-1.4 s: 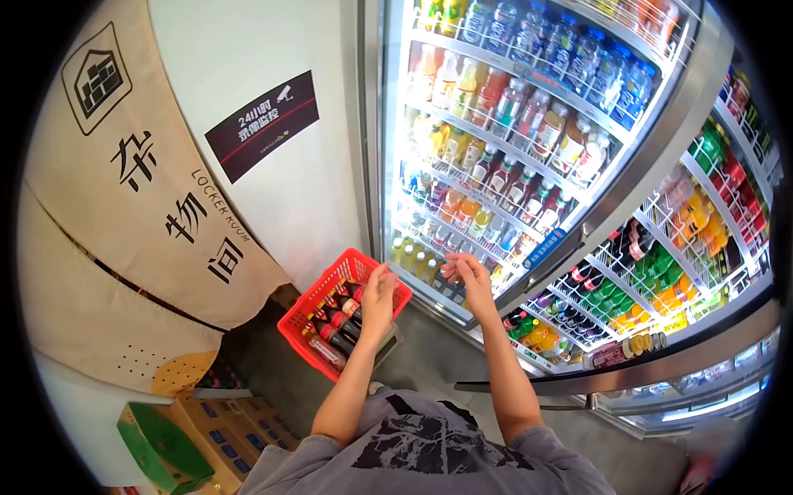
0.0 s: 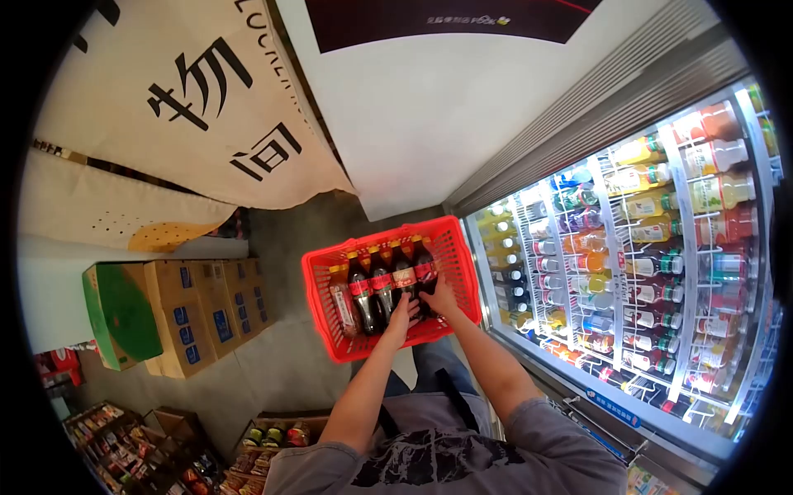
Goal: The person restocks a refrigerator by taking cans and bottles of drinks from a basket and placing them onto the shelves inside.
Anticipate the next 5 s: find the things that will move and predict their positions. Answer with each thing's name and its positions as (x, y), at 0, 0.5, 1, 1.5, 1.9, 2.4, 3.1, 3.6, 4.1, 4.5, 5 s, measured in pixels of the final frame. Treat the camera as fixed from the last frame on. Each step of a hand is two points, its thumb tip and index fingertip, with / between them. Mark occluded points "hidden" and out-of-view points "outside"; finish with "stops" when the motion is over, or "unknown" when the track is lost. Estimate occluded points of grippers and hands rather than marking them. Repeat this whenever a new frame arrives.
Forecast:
cola bottle with yellow cap and red label: (425, 272) (429, 275) (435, 336) (554, 444) outside outside outside outside outside outside outside
glass refrigerator door with metal frame: (626, 476) (626, 476) (626, 476) (626, 476) (626, 476) outside outside outside outside stops
left hand: (404, 293)/(408, 294) (395, 302)/(397, 296) (428, 345)/(435, 325) (534, 444)/(553, 412) (574, 493)/(598, 470) outside/(576, 483) outside outside outside outside outside
right hand: (422, 293)/(442, 266) (422, 298)/(443, 279) (420, 355)/(444, 326) (520, 440)/(558, 419) (600, 488)/(612, 482) (618, 455)/(613, 464) outside outside outside outside outside

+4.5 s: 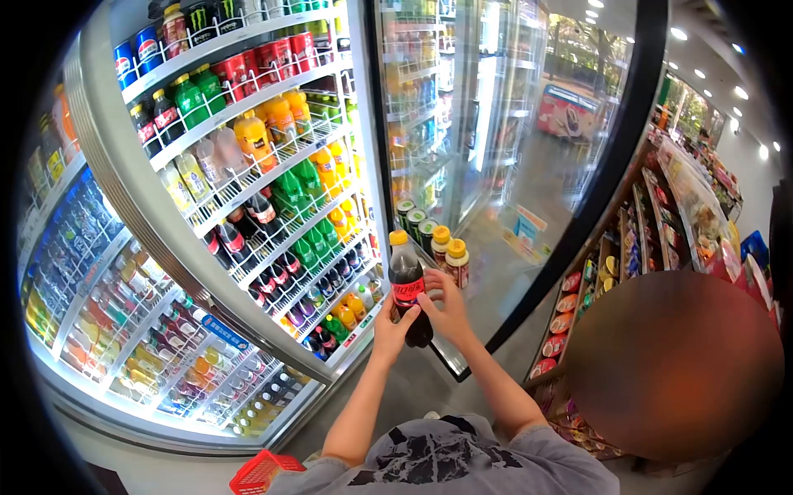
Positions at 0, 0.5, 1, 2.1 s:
cola bottle with yellow cap and red label: (409, 290) (330, 266) (272, 252) (224, 244)
left hand: (417, 309)/(403, 285) (336, 276)/(327, 266) (279, 260)/(267, 253) (242, 255)/(227, 254)
right hand: (421, 293)/(427, 275) (339, 266)/(337, 257) (276, 250)/(280, 240) (224, 249)/(221, 226)

